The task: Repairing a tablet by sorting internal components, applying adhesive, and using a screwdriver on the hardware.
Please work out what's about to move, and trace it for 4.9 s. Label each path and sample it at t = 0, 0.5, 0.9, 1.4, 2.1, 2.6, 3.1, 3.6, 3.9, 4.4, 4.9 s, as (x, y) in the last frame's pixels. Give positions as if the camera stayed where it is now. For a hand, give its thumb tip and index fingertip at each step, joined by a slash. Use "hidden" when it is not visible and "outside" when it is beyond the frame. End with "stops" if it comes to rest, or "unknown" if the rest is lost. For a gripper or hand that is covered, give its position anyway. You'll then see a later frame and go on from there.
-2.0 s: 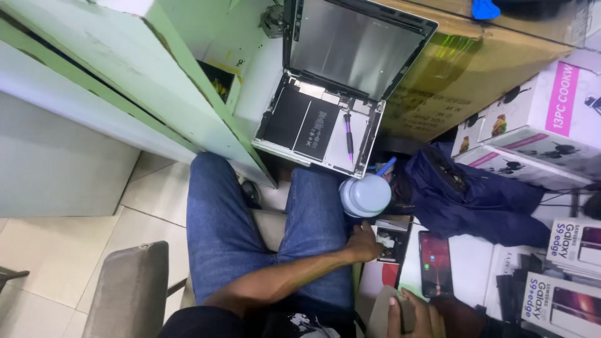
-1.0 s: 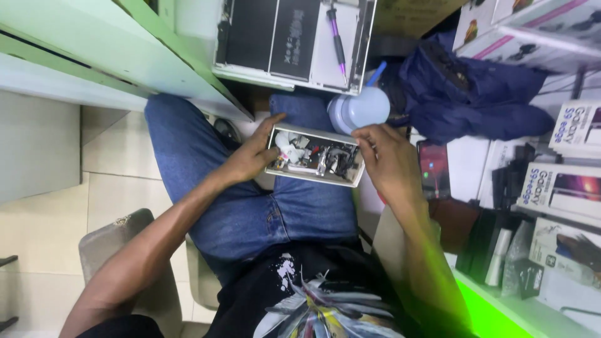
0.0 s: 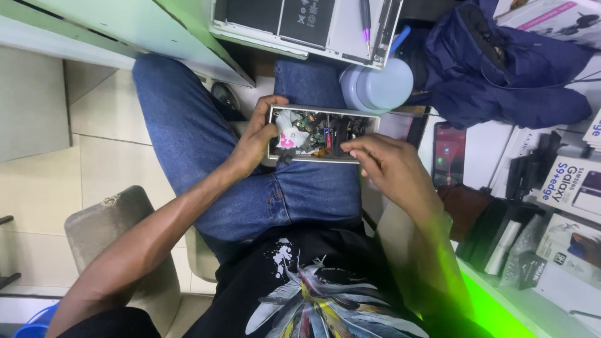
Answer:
left hand: (275, 136)/(286, 102) (277, 144)/(289, 105) (279, 134)/(283, 104) (292, 135)/(279, 108) (294, 139)/(283, 111) (289, 141)/(280, 110) (292, 143)/(282, 111) (289, 143)/(281, 110) (273, 116)/(280, 109) (269, 113)/(281, 108) (266, 107)/(278, 108)
right hand: (352, 153)/(341, 149) (353, 152)/(353, 132) (305, 182)/(305, 145) (300, 188)/(292, 154) (336, 151)/(352, 120) (309, 175)/(300, 147) (337, 158)/(329, 146) (345, 138)/(342, 120) (289, 165)/(286, 141) (315, 141)/(319, 131) (345, 130)/(342, 115)

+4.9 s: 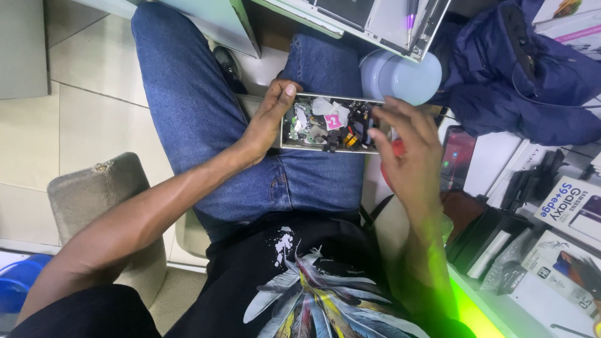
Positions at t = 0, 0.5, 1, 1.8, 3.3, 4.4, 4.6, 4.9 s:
small white box of electronic parts: (335, 123) (337, 122) (338, 126) (336, 125) (345, 128) (341, 127) (340, 125) (384, 148)
left hand: (290, 87)/(301, 89) (291, 83)/(300, 88) (291, 89)/(299, 86) (297, 94)/(306, 87) (297, 103)/(307, 96) (316, 125)/(304, 95) (318, 121)/(308, 93) (365, 137)/(365, 114)
right hand: (375, 126)/(374, 108) (315, 136)/(308, 123) (313, 154)/(299, 145) (348, 139)/(345, 125) (309, 175)/(317, 138) (323, 161)/(328, 132) (342, 162)/(345, 136) (387, 246)/(374, 228)

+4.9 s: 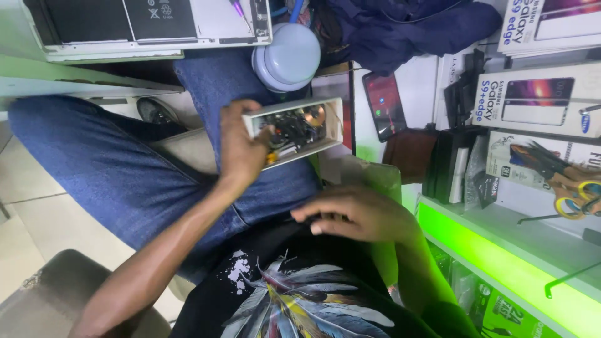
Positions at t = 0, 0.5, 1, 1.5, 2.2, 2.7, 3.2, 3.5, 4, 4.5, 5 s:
small white box of electronic parts: (294, 132) (312, 119) (331, 113) (338, 97) (332, 97) (331, 102) (334, 110) (340, 87) hidden hidden hidden
left hand: (272, 131)/(258, 110) (291, 113)/(289, 91) (317, 116)/(309, 99) (325, 99)/(317, 78) (314, 99)/(304, 91) (318, 102)/(310, 97) (317, 106)/(307, 92) (343, 90)/(336, 84) (354, 84)/(351, 84) (309, 117)/(312, 115) (213, 142)/(208, 117)
right hand: (309, 231)/(295, 219) (336, 250)/(305, 240) (332, 226)/(300, 218) (354, 188)/(331, 187) (326, 228)/(297, 225) (358, 173)/(353, 170) (349, 143)/(338, 148) (340, 153)/(340, 152) (349, 155)/(344, 161) (352, 93)/(356, 93) unknown

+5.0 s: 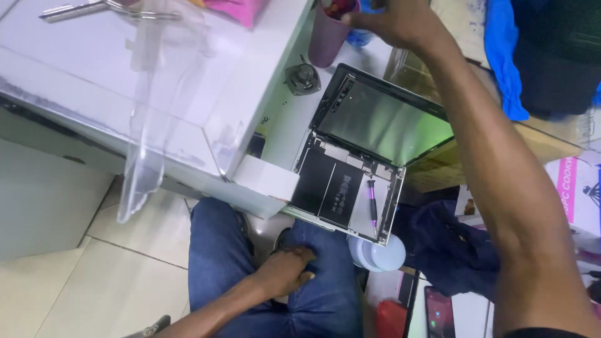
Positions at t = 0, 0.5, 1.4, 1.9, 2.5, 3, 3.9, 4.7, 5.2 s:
pink cartoon cup of screwdrivers: (330, 31) outside (338, 258) (348, 257) (348, 289) (345, 277) (337, 277) (341, 281) (336, 284)
white glue tube and red toothbrush bunch: hidden outside (322, 262) (400, 289) (464, 289) (403, 332) outside outside outside
left hand: (313, 275)/(316, 257) (308, 278)/(310, 269) (346, 274)/(348, 221) (340, 269)/(350, 230) (352, 293)/(352, 254) (351, 302)/(345, 252) (344, 270)/(328, 243) (341, 283)/(335, 249) (333, 294)/(337, 252)
right hand: (345, 19)/outside (369, 12)/outside (328, 305)/(358, 238) (387, 301)/(403, 272) (474, 280)/(453, 248) (378, 337)/(375, 289) outside/(352, 292) outside/(328, 288) outside/(322, 304)

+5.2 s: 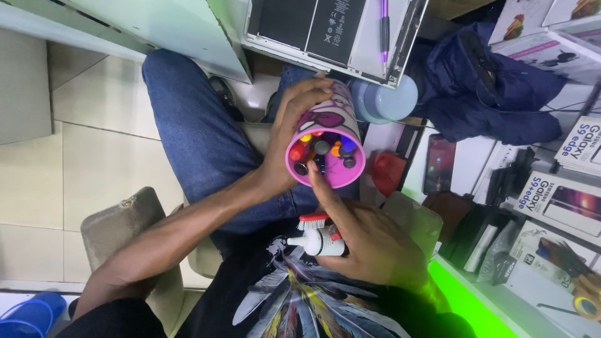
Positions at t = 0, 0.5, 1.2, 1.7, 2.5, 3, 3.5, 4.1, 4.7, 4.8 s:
pink cartoon cup of screwdrivers: (326, 141) (327, 136) (337, 136) (336, 126) (326, 141) (320, 123) (355, 138) (340, 131) stops
white glue tube and red toothbrush bunch: (322, 238) (334, 232) (362, 218) (371, 201) (343, 207) (345, 209) (385, 182) (356, 206) (356, 210) (381, 198)
left hand: (322, 153)/(327, 99) (336, 147)/(322, 90) (344, 165)/(330, 102) (325, 136)/(342, 88) (325, 162)/(350, 107) (328, 135)/(339, 86) (353, 173)/(339, 99) (350, 147)/(331, 94) stops
right hand: (316, 262)/(311, 166) (318, 245)/(317, 165) (332, 220)/(360, 159) (343, 203)/(376, 143) (333, 229)/(326, 151) (334, 228)/(323, 155) (349, 182)/(389, 126) (330, 218)/(363, 128) (334, 219)/(337, 167) (354, 186)/(367, 170)

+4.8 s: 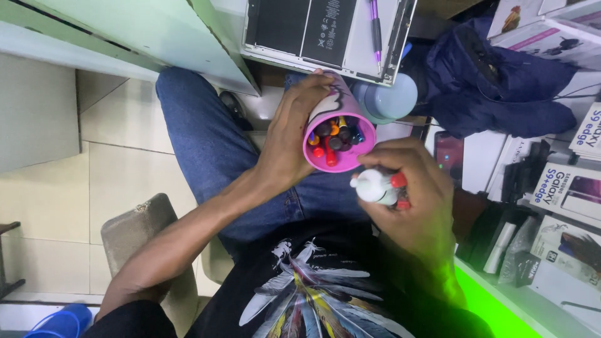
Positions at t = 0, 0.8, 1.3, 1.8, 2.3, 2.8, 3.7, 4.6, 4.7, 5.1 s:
pink cartoon cup of screwdrivers: (337, 126) (333, 117) (339, 119) (335, 122) (336, 122) (338, 124) (333, 124) (328, 132) (322, 130) (332, 128)
white glue tube and red toothbrush bunch: (380, 187) (347, 177) (361, 170) (397, 138) (358, 135) (501, 102) (417, 87) (360, 116) (343, 126) (352, 114)
thin metal tweezers: hidden hidden hidden hidden hidden (406, 82) (339, 14) stops
left hand: (349, 140)/(328, 94) (321, 117)/(327, 100) (329, 123)/(330, 96) (315, 133)/(321, 90) (315, 140)/(325, 95) (332, 149)/(323, 108) (332, 143)/(328, 99) (331, 160)/(334, 111) (325, 155)/(326, 108) (324, 154)/(331, 107)
right hand: (354, 177)/(364, 159) (345, 189)/(341, 149) (355, 183)/(352, 136) (369, 130)/(379, 121) (356, 126)/(350, 119) (460, 74)/(492, 74) (444, 72)/(413, 47) (351, 112)/(339, 99) (314, 135)/(324, 110) (335, 110)/(356, 86)

